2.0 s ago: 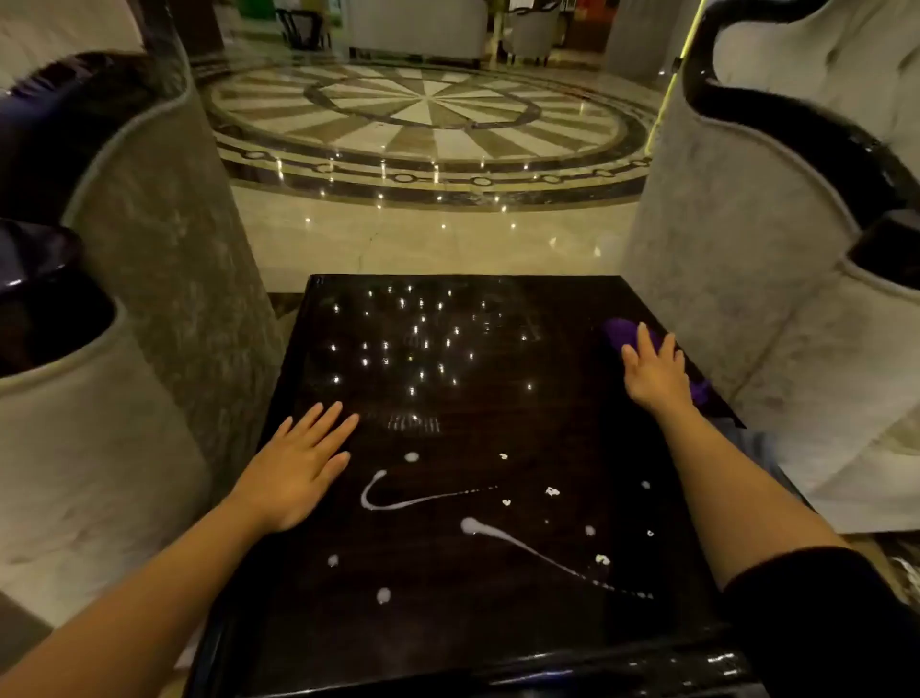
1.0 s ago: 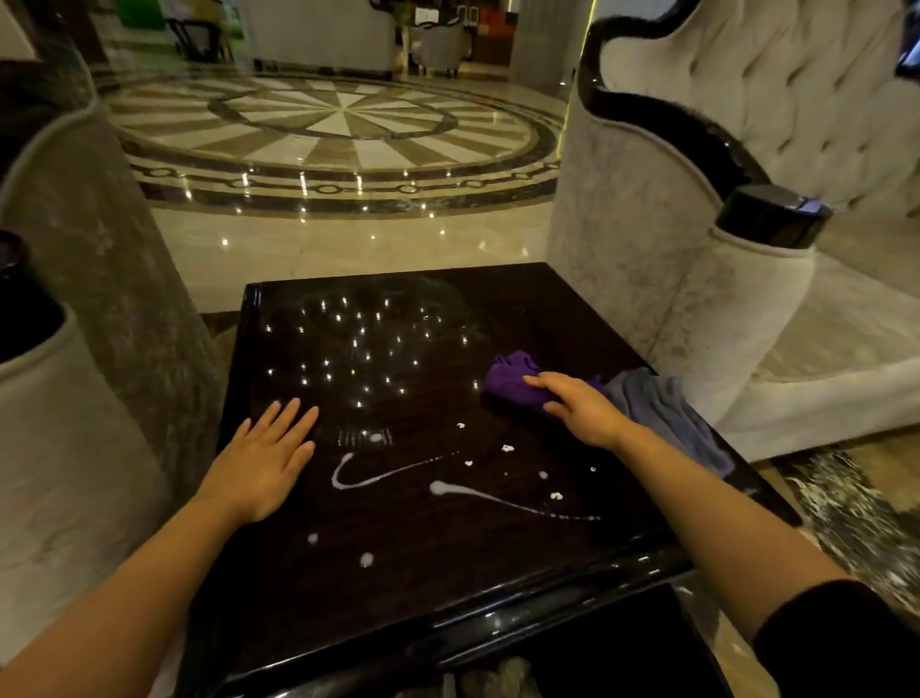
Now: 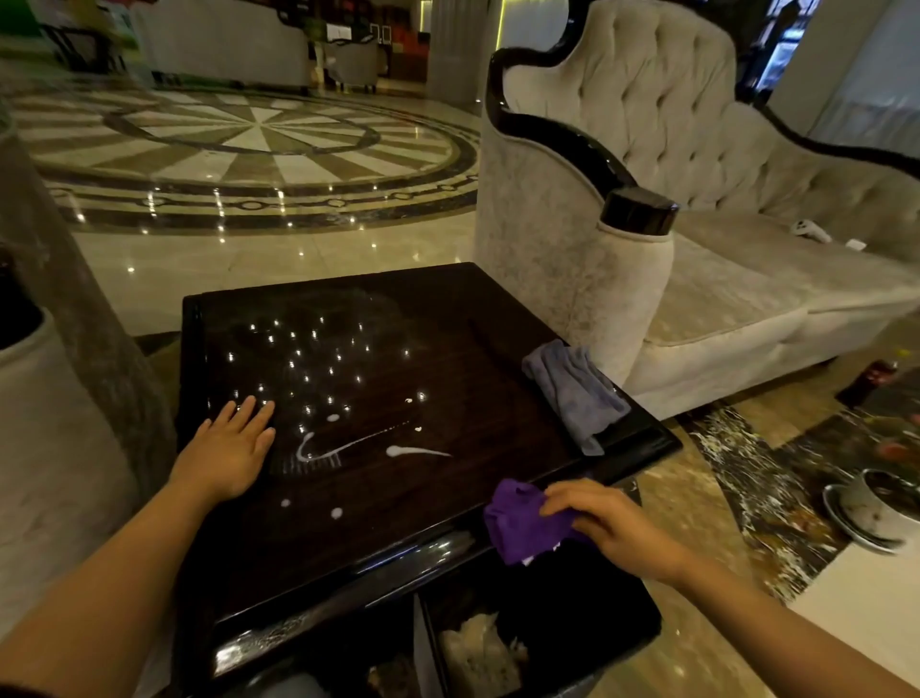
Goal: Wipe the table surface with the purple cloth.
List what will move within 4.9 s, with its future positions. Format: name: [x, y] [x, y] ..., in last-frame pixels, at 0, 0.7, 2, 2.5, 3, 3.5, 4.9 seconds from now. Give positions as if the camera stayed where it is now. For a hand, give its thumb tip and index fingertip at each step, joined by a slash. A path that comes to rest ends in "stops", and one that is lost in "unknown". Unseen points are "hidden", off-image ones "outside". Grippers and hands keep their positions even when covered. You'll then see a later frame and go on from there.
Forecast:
purple cloth: [528, 521] [462, 371] [307, 438] [310, 489] [396, 471] [479, 497] [613, 563]
left hand: [269, 425]/[264, 396] [270, 425]/[267, 394] [252, 456]/[247, 425] [251, 462]/[246, 429] [254, 462]/[250, 430] [255, 460]/[250, 428] [567, 614]/[580, 520]
right hand: [561, 517]/[534, 512] [485, 382]/[464, 353] [308, 428]/[288, 421] [311, 476]/[284, 486] [403, 465]/[377, 464] [492, 513]/[464, 478] [606, 523]/[590, 526]

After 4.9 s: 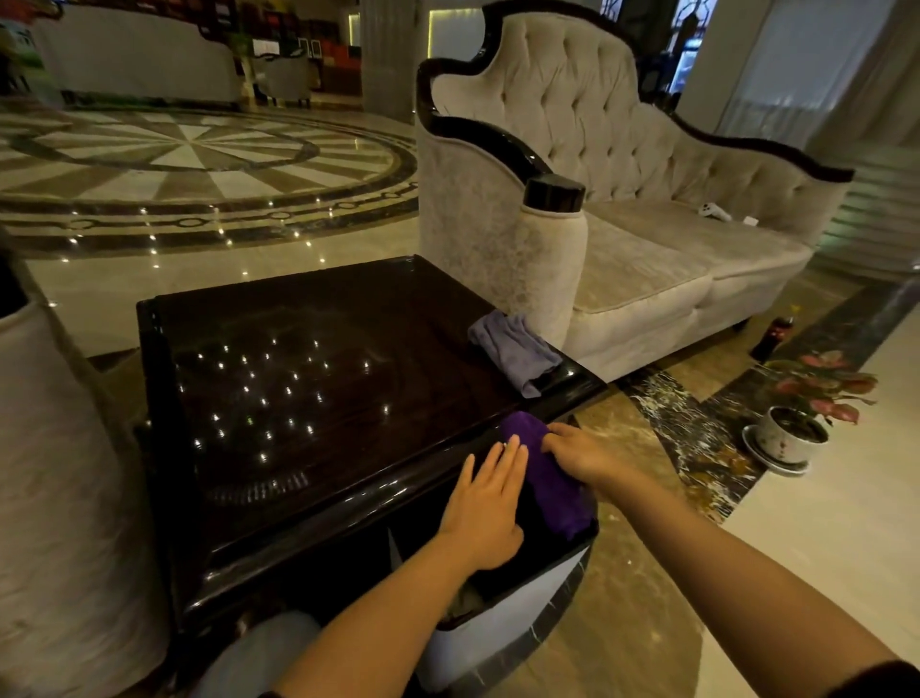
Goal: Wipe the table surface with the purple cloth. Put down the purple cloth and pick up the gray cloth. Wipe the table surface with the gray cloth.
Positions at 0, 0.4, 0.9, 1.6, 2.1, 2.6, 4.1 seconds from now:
purple cloth: [551, 475] [555, 473] [543, 435] [488, 336] [449, 285] [443, 281] [456, 291]
gray cloth: [513, 348] [513, 348] [513, 348] [513, 348] [513, 348] [513, 348] [353, 295]
left hand: [516, 519]/[520, 443] [518, 520]/[524, 447] [499, 485]/[499, 454] [442, 403]/[435, 366] [374, 374]/[359, 352] [377, 375]/[360, 353] [242, 428]/[222, 399]
right hand: [542, 444]/[531, 450] [549, 443]/[535, 443] [537, 406]/[535, 406] [480, 309]/[471, 307] [453, 267]/[450, 266] [447, 291]/[444, 277] [340, 313]/[333, 292]

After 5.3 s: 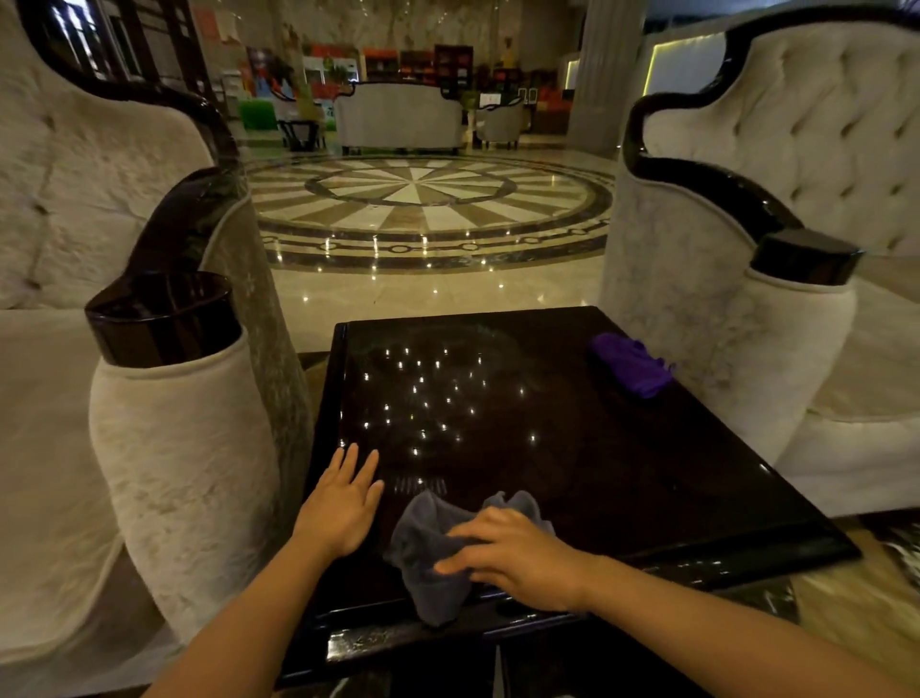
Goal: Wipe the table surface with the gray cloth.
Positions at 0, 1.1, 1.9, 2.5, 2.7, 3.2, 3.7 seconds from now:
gray cloth: [457, 547] [594, 418] [538, 544] [693, 442] [700, 458] [616, 461] [615, 571]
left hand: [378, 476]/[369, 443] [403, 490]/[393, 450] [392, 485]/[385, 445] [450, 490]/[451, 453] stops
right hand: [466, 567]/[434, 555] [567, 410]/[573, 388] [530, 566]/[502, 531] [673, 417]/[666, 397] [677, 424]/[690, 403] [590, 469]/[587, 438] [601, 549]/[573, 513]

